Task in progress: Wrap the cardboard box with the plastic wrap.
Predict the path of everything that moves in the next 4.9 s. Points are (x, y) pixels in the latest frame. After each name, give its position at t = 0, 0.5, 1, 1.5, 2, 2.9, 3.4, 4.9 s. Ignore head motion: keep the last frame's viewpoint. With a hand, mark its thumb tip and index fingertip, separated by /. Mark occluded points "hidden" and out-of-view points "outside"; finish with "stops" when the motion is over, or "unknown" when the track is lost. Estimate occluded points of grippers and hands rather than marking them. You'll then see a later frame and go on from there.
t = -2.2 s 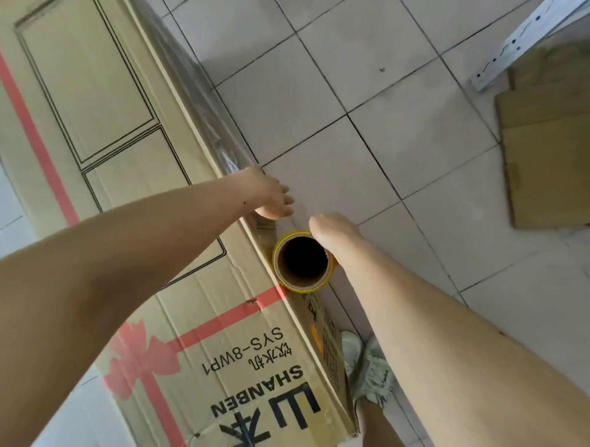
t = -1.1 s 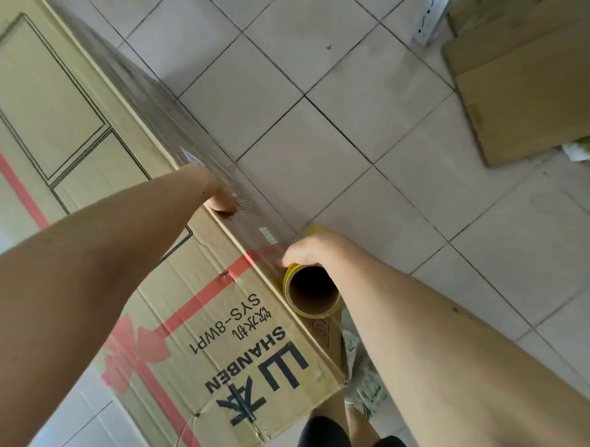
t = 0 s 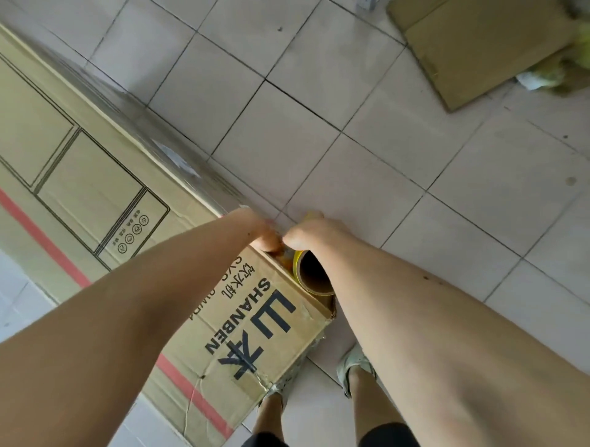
yellow roll of plastic wrap: (314, 261) (363, 310) (362, 327) (341, 368) (320, 376) (289, 419) outside outside
left hand: (279, 249)/(272, 238) (282, 257)/(266, 240) (339, 291)/(320, 276) (331, 289)/(311, 282) (363, 325)/(348, 306) (343, 316)/(323, 306) (305, 353)/(305, 313) outside/(250, 399)
right hand: (290, 232)/(312, 239) (381, 300)/(370, 322) (371, 296)/(371, 308) (364, 371)/(333, 375) (352, 369)/(341, 377) (322, 421)/(311, 421) outside/(263, 444) outside

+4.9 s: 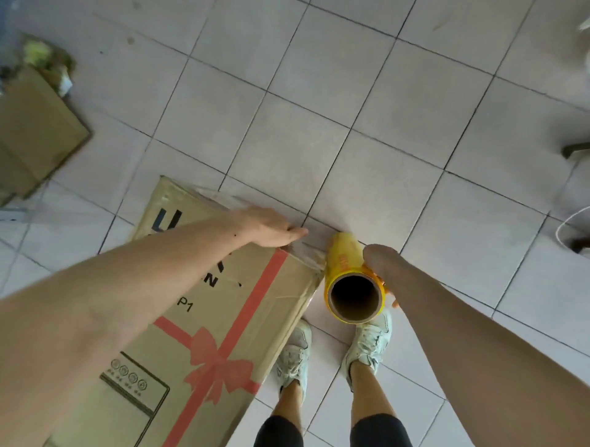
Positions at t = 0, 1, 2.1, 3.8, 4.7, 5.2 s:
yellow roll of plastic wrap: (351, 276) (320, 324) (297, 390) (251, 437) outside outside
left hand: (310, 228)/(284, 239) (337, 272)/(318, 276) (328, 305)/(294, 295) (251, 381)/(245, 353) (241, 439)/(245, 405) (248, 431)/(249, 404)
right hand: (365, 253)/(361, 262) (329, 291)/(324, 309) (304, 380)/(289, 395) (253, 415)/(256, 411) outside outside

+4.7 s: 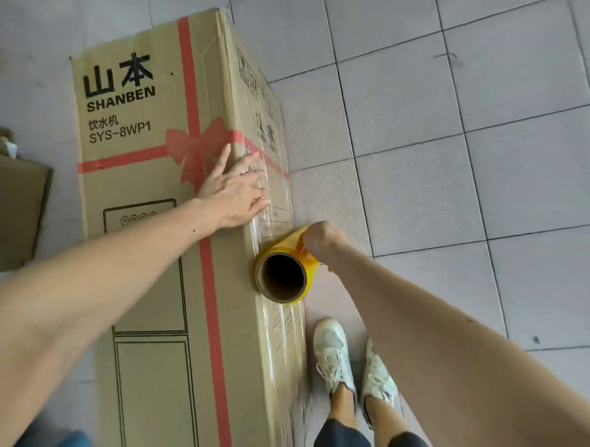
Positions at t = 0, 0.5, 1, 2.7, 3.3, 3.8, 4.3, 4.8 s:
yellow roll of plastic wrap: (289, 263) (304, 292) (298, 295) (308, 399) outside outside outside outside
left hand: (270, 201)/(265, 194) (273, 197)/(269, 195) (280, 246)/(275, 243) (296, 321)/(297, 293) (284, 325)/(280, 296) (314, 380)/(316, 352) (290, 395)/(285, 350) (303, 434)/(294, 396)
right hand: (310, 240)/(303, 245) (302, 282)/(319, 282) (283, 267)/(304, 262) (334, 396)/(329, 386) outside (335, 441)/(334, 428) outside outside

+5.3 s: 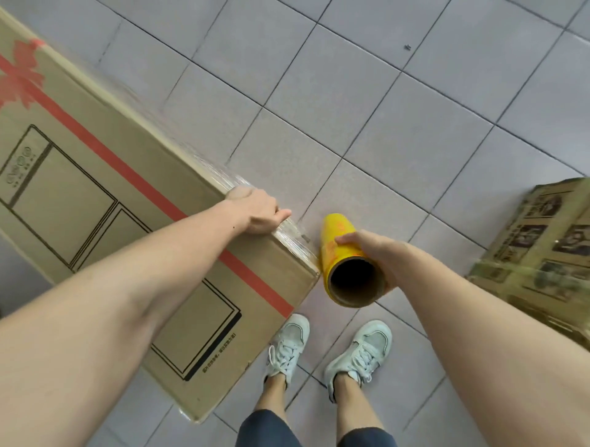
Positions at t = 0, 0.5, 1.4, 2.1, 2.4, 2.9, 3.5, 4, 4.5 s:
yellow roll of plastic wrap: (348, 258) (330, 312) (299, 342) (268, 382) (269, 379) (246, 409) (238, 424) (189, 409) (179, 419)
left hand: (290, 209)/(267, 218) (309, 229)/(285, 229) (343, 272)/(316, 266) (342, 272)/(332, 261) (345, 290)/(331, 268) (295, 311)/(292, 277) (264, 367)/(270, 347) (259, 378)/(266, 350) (230, 417)/(238, 378)
right hand: (331, 242)/(349, 263) (346, 316)/(327, 324) (311, 352)/(305, 358) (279, 397)/(248, 398) (300, 368)/(301, 360) (259, 415)/(230, 415) (251, 409)/(244, 413) (184, 430)/(168, 400) (207, 426)/(188, 402)

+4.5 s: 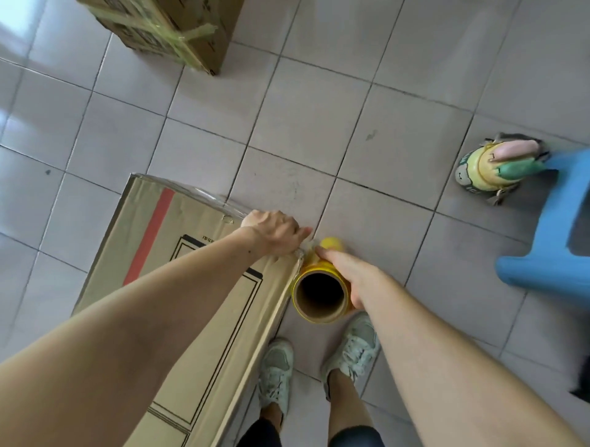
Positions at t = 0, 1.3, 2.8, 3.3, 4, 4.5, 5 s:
yellow roll of plastic wrap: (323, 279) (279, 380) outside outside outside outside outside
left hand: (310, 227)/(290, 233) (318, 251)/(310, 233) (249, 391)/(257, 357) (240, 435)/(237, 399) (246, 426)/(236, 402) (220, 432)/(233, 398) outside/(222, 424)
right hand: (308, 244)/(317, 277) (291, 399)/(258, 404) (250, 425)/(250, 432) outside outside outside outside

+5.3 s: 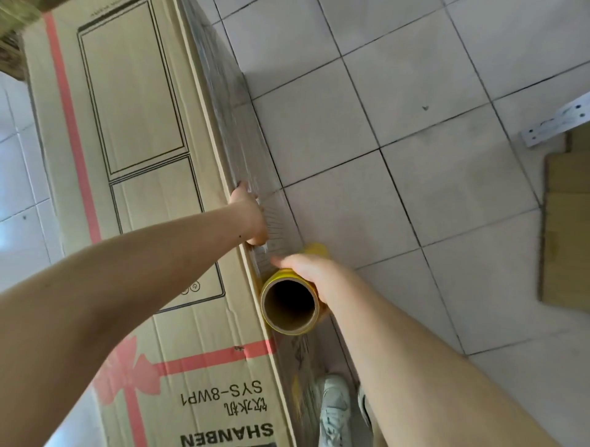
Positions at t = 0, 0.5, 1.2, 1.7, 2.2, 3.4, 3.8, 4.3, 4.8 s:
yellow roll of plastic wrap: (297, 288) (313, 344) (332, 396) (326, 400) outside outside outside outside outside
left hand: (259, 233)/(260, 213) (260, 240)/(254, 220) (269, 272)/(266, 251) (307, 333)/(299, 303) (303, 341)/(289, 304) (309, 397)/(284, 357) outside/(311, 406) outside/(316, 407) outside/(321, 432)
right hand: (269, 259)/(290, 274) (341, 342)/(332, 347) (344, 384)/(332, 407) (333, 357)/(338, 355) outside outside outside outside outside

